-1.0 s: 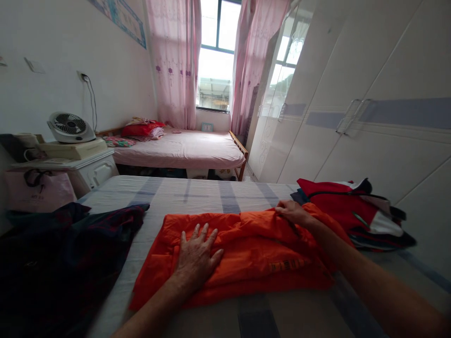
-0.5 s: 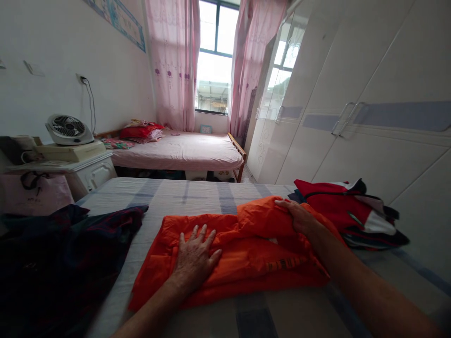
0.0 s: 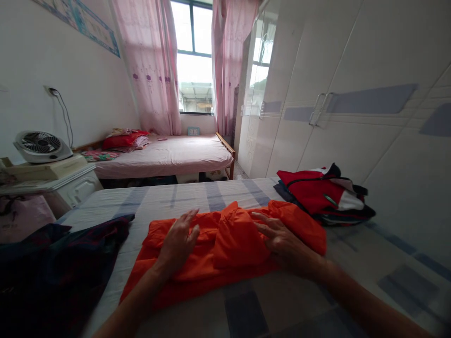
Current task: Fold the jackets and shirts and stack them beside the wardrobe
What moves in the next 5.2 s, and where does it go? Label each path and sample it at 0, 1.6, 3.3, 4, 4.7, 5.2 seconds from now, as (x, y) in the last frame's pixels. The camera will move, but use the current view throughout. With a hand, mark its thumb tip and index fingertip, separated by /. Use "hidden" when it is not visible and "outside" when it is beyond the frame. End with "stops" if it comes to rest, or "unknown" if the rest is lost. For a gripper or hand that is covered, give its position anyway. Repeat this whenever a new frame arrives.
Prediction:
orange jacket: (229, 249) (227, 251) (236, 244) (226, 244) (239, 241) (190, 257)
right hand: (264, 245)/(250, 246) (259, 213)/(259, 218) (318, 198)/(311, 198) (296, 218)/(295, 220) (284, 219)/(280, 214) (154, 246)/(160, 242)

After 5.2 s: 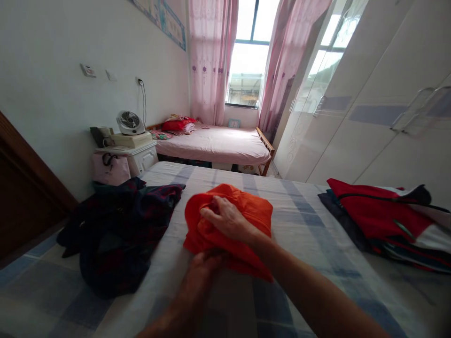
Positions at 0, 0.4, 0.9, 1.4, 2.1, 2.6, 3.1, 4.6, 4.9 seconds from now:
orange jacket: (231, 230) (230, 233) (243, 232) (243, 237) (245, 236) (246, 237) (246, 236) stops
left hand: (224, 257)/(226, 247) (205, 253)/(212, 249) (219, 203)/(215, 196) (248, 245)/(252, 227) (234, 230)/(234, 214) (234, 232)/(236, 215) (235, 187)/(233, 187) (225, 183)/(224, 188) (223, 187)/(223, 176)
right hand: (206, 212)/(209, 211) (248, 194)/(249, 192) (281, 223)/(281, 221) (251, 215)/(249, 204) (240, 194)/(245, 187) (252, 185)/(253, 191) (256, 179)/(257, 189) (273, 184)/(277, 186) (274, 185)/(275, 179)

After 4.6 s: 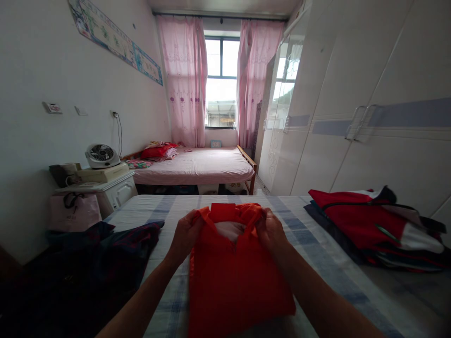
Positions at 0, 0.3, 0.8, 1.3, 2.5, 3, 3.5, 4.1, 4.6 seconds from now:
orange jacket: (236, 274) (236, 274) (238, 280) (240, 274) (298, 254) hidden hidden hidden hidden
dark red-and-green patterned shirt: (81, 277) (81, 277) (81, 277) (81, 277) (81, 277) (81, 277) (81, 277) (81, 277) outside
left hand: (206, 215)/(206, 220) (205, 220)/(203, 207) (224, 257)/(224, 238) (235, 279)/(239, 255) (202, 250)/(197, 241) unknown
right hand: (258, 207)/(262, 208) (258, 208)/(258, 201) (246, 235)/(242, 223) (242, 220)/(236, 210) (276, 232)/(267, 229) unknown

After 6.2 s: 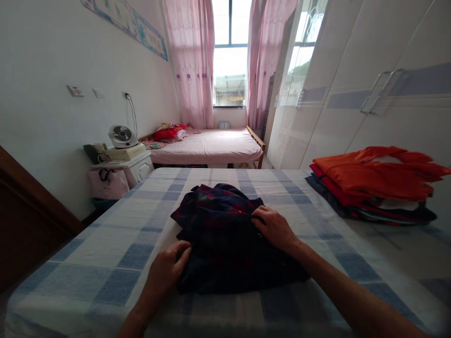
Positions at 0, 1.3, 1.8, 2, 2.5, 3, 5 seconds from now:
dark red-and-green patterned shirt: (233, 239) (208, 245) (224, 209) (228, 161) (246, 215) (239, 217) (260, 204)
right hand: (255, 217)/(252, 216) (288, 192)/(283, 196) (322, 161)/(321, 163) (403, 107)/(421, 120) (309, 169)/(311, 166) (236, 206)/(225, 183) (341, 176)/(337, 188)

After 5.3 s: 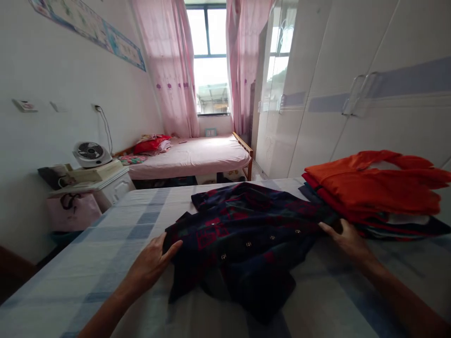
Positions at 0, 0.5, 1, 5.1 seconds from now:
dark red-and-green patterned shirt: (247, 239) (250, 235) (220, 301) (220, 253)
left hand: (180, 241)/(177, 238) (191, 222)/(188, 207) (87, 298)/(91, 278) outside/(113, 284)
right hand: (320, 223)/(325, 226) (321, 213)/(324, 217) (359, 276)/(369, 291) (353, 271)/(348, 262)

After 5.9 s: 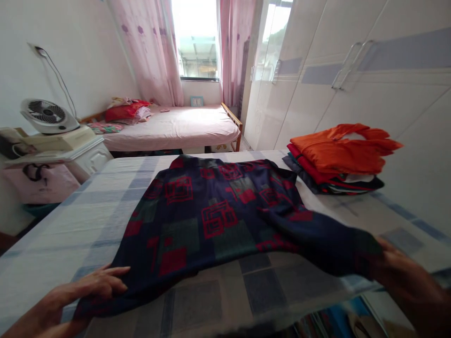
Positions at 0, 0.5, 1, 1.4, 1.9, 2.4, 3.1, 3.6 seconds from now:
dark red-and-green patterned shirt: (222, 216) (221, 218) (219, 196) (220, 195) (225, 191) (225, 200) (224, 219) (220, 211)
right hand: (360, 249)/(345, 235) (348, 244)/(336, 232) (300, 208)/(299, 207) (300, 200)/(295, 198) (310, 193)/(304, 191) (305, 209)/(302, 207) (322, 225)/(314, 220) (307, 202)/(299, 199)

